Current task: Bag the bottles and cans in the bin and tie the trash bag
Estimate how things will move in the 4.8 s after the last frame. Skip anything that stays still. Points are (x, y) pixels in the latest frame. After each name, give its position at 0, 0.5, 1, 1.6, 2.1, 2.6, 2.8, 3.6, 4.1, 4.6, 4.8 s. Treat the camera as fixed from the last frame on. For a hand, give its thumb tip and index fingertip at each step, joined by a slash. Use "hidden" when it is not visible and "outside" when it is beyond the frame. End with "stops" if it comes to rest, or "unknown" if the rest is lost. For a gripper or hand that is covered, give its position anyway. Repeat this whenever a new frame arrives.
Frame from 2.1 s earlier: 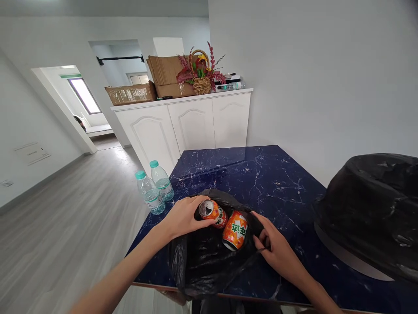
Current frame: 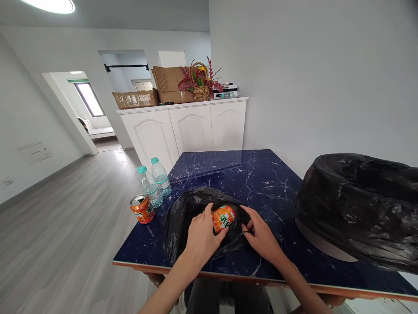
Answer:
orange soda can: (223, 218) (132, 220) (127, 231) (131, 227) stops
loose black plastic bag: (201, 225) (205, 229) (206, 231) (208, 234) (207, 250) (204, 256) (205, 261) (227, 243) (231, 245) (213, 249) (213, 248)
left hand: (224, 228)/(214, 205) (136, 223)/(120, 212) (136, 226)/(117, 214) (166, 237)/(157, 219) (165, 220)/(174, 215) (148, 273)/(154, 282) (154, 259)/(163, 269) (216, 252)/(219, 240) (219, 221)/(212, 207) (170, 251)/(173, 248) (167, 260)/(180, 256)
right hand: (244, 225)/(240, 207) (244, 226)/(241, 208) (243, 225)/(242, 209) (254, 239)/(244, 234) (260, 281)/(250, 242) (253, 294)/(237, 292) (243, 260)/(232, 250) (247, 221)/(253, 208) (265, 224)/(265, 209) (267, 209)/(260, 205) (251, 204)/(239, 206)

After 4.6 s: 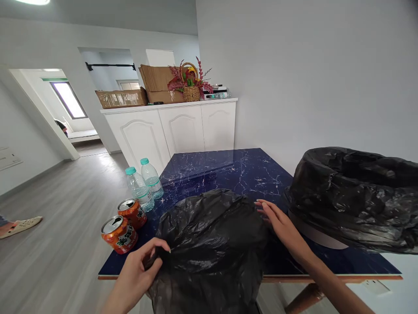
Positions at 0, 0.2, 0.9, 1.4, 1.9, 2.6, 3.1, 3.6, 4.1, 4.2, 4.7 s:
loose black plastic bag: (210, 251) (210, 250) (215, 247) (218, 246) (216, 244) (213, 240) (211, 238) (218, 227) (219, 217) (219, 217) (221, 214)
left hand: (163, 259)/(167, 255) (161, 268)/(174, 263) (158, 242)/(169, 239) (222, 230)/(219, 210) (221, 206)/(219, 196) (235, 226)/(233, 210) outside/(186, 265) (171, 226)/(183, 219) (233, 217)/(236, 202) (236, 219)/(236, 202) (212, 208)/(212, 196)
right hand: (262, 205)/(255, 202) (247, 201)/(235, 204) (252, 208)/(253, 208) (257, 210)/(259, 215) (254, 214)/(261, 220) (242, 224)/(238, 207) (256, 256)/(245, 227) (262, 256)/(252, 238) (252, 214)/(246, 205) (244, 218)/(236, 205) (237, 216)/(237, 202)

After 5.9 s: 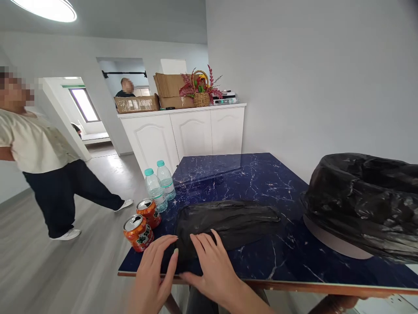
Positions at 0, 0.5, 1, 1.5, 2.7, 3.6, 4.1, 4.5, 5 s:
loose black plastic bag: (219, 226) (226, 239) (250, 227) (252, 226) (251, 219) (241, 220) (252, 224) (263, 193) (275, 187)
right hand: (181, 278)/(188, 237) (222, 256)/(211, 246) (269, 214)/(283, 194) (242, 219)/(244, 206) (243, 227)/(241, 209) (242, 227)/(237, 211) (230, 251)/(239, 232) (253, 207)/(253, 199) (262, 201)/(271, 199)

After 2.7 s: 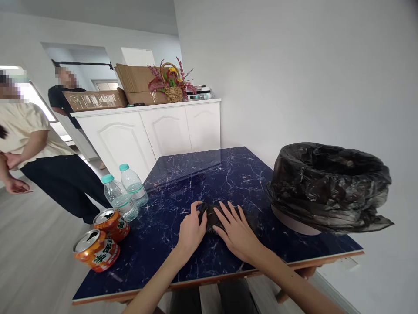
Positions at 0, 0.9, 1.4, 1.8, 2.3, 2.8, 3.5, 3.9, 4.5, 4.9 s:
loose black plastic bag: (222, 220) (199, 230) (205, 238) (228, 193) (238, 183) (242, 181) (245, 183) (246, 186) (257, 182) (257, 182)
left hand: (204, 212)/(204, 204) (214, 241)/(215, 215) (190, 232)/(188, 216) (191, 233)/(189, 219) (192, 233)/(190, 218) (191, 234)/(190, 220) (190, 233)/(190, 221) (190, 234)/(191, 222) (191, 237)/(192, 222) (173, 248)/(174, 228)
right hand: (216, 229)/(214, 210) (216, 227)/(212, 212) (204, 255)/(214, 232) (229, 205)/(229, 196) (237, 197)/(245, 194) (246, 191)/(251, 185) (245, 195)/(250, 188) (240, 191)/(248, 183) (234, 219)/(241, 204) (234, 226)/(240, 210)

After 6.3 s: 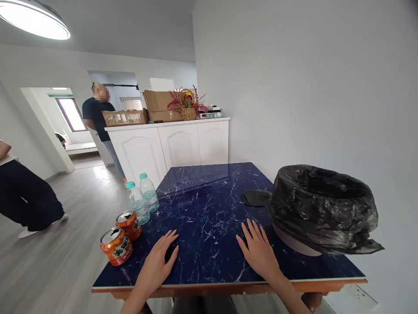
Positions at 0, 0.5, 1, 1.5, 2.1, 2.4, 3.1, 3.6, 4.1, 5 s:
small gray trash bin: (315, 221) (315, 221) (315, 221) (304, 221) (219, 221) stops
black bin liner: (323, 206) (323, 206) (323, 206) (307, 204) (219, 207) stops
clear bottle with teal cap: (149, 193) (149, 193) (149, 193) (149, 193) (149, 193) (149, 193) (152, 192) (173, 188) (212, 181) (209, 204)
left hand: (177, 248)/(179, 236) (177, 248)/(180, 236) (177, 248)/(180, 235) (177, 248)/(180, 235) (177, 249)/(180, 237) (166, 228)/(168, 221) (154, 175)/(149, 174) unknown

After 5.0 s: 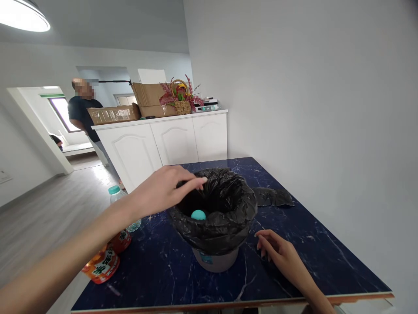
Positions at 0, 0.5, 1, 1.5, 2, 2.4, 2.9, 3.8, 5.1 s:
orange soda can: (121, 242) (121, 242) (121, 242) (121, 242) (121, 242) (121, 242) (121, 242) hidden (112, 240)
clear bottle with teal cap: (124, 208) (124, 208) (124, 208) (124, 208) (124, 208) (124, 208) (123, 212) (197, 201) (204, 212)
left hand: (205, 184)/(202, 189) (198, 198)/(198, 186) (193, 165)/(185, 172) (184, 170)/(180, 173) (198, 168)/(194, 174) (174, 167)/(170, 173) (132, 192)/(123, 192) (197, 195)/(203, 187) (121, 232)/(120, 221)

